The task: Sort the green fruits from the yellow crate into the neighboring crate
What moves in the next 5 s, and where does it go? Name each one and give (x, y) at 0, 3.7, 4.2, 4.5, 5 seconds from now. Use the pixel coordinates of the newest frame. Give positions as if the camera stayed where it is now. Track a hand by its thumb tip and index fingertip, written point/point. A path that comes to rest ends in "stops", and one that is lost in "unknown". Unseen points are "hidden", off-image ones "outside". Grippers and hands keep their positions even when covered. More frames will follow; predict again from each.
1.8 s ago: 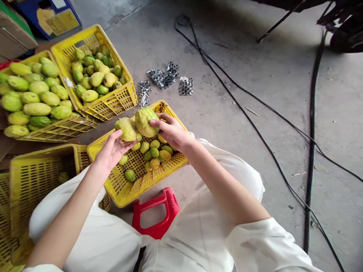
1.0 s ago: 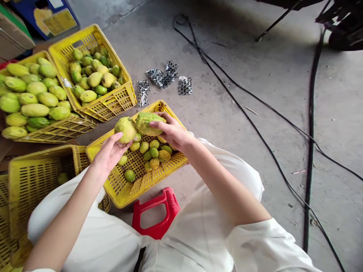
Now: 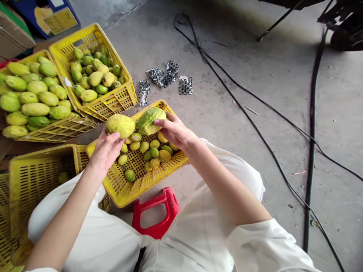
pale yellow-green citron: (121, 125) hidden (96, 133) (96, 133) (97, 96)
bumpy green citron: (151, 122) (85, 204) (85, 204) hidden hidden
right hand: (149, 119)/(155, 112) (42, 221)/(44, 217) (134, 131)/(138, 120) (165, 160)/(169, 156) (164, 160)/(167, 156)

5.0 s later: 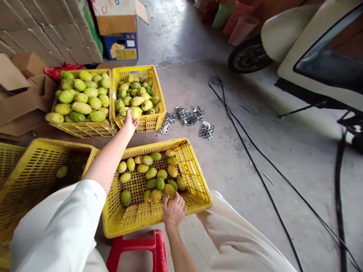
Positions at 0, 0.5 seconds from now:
pale yellow-green citron: (135, 113) (143, 114)
left hand: (128, 108)/(132, 113) (134, 133)/(132, 130)

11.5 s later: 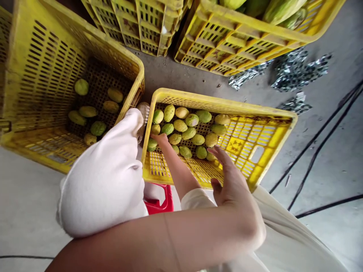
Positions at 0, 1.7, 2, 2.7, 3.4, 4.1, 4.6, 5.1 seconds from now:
bumpy yellow citron: hidden hidden (275, 173) (320, 160) (316, 135) (305, 141) (294, 145) (281, 142)
bright green citron: hidden (316, 202) outside outside outside outside outside outside

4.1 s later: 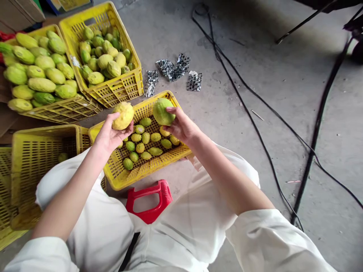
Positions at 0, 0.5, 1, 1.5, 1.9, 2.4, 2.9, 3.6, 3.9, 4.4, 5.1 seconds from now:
bumpy yellow citron: (123, 116) (120, 119) (122, 120) (125, 118) (128, 120) (133, 118) (127, 119) (130, 121) (128, 120) (129, 120) (114, 111)
left hand: (121, 113)/(123, 111) (125, 119)/(116, 115) (122, 118)/(120, 117) (124, 115)/(119, 116) (126, 115)/(125, 112) (133, 118)/(130, 118) (129, 115)/(124, 117) (129, 117)/(127, 118) (128, 116)/(124, 118) (130, 115)/(125, 120) (120, 109)/(110, 111)
right hand: (163, 107)/(164, 109) (159, 107)/(165, 108) (160, 106)/(164, 108) (161, 104)/(162, 110) (158, 108)/(167, 109) (160, 110)/(167, 106) (163, 104)/(164, 107) (157, 109)/(163, 109) (157, 108)/(161, 110) (157, 106)/(160, 111) (155, 114)/(161, 114)

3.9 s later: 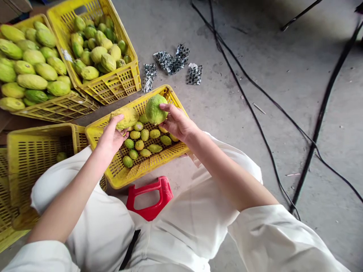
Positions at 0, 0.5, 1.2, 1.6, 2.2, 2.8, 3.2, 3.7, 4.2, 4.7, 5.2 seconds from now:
bumpy yellow citron: (124, 118) (126, 118) (109, 109) (112, 109) (126, 112) (128, 118) (133, 119) (132, 118) (134, 114) (131, 113) (126, 111)
bright green citron: (157, 109) (159, 111) (158, 114) (156, 117) (158, 111) (163, 109) (158, 114) (154, 112) stops
left hand: (124, 114)/(120, 116) (126, 112)/(122, 118) (116, 106)/(105, 108) (118, 108)/(106, 108) (127, 114)/(117, 111) (129, 118)/(122, 115) (130, 117)/(127, 116) (126, 114)/(127, 114) (128, 110)/(132, 112) (127, 110)/(127, 110) (120, 106)/(119, 103)
right hand: (155, 104)/(159, 106) (154, 102)/(158, 107) (153, 110)/(159, 110) (151, 120)/(154, 111) (158, 101)/(162, 106) (164, 95)/(162, 103) (158, 106)/(160, 107) (158, 104)/(158, 110) (155, 111)/(160, 106) (157, 109)/(161, 106) (159, 110)/(161, 109)

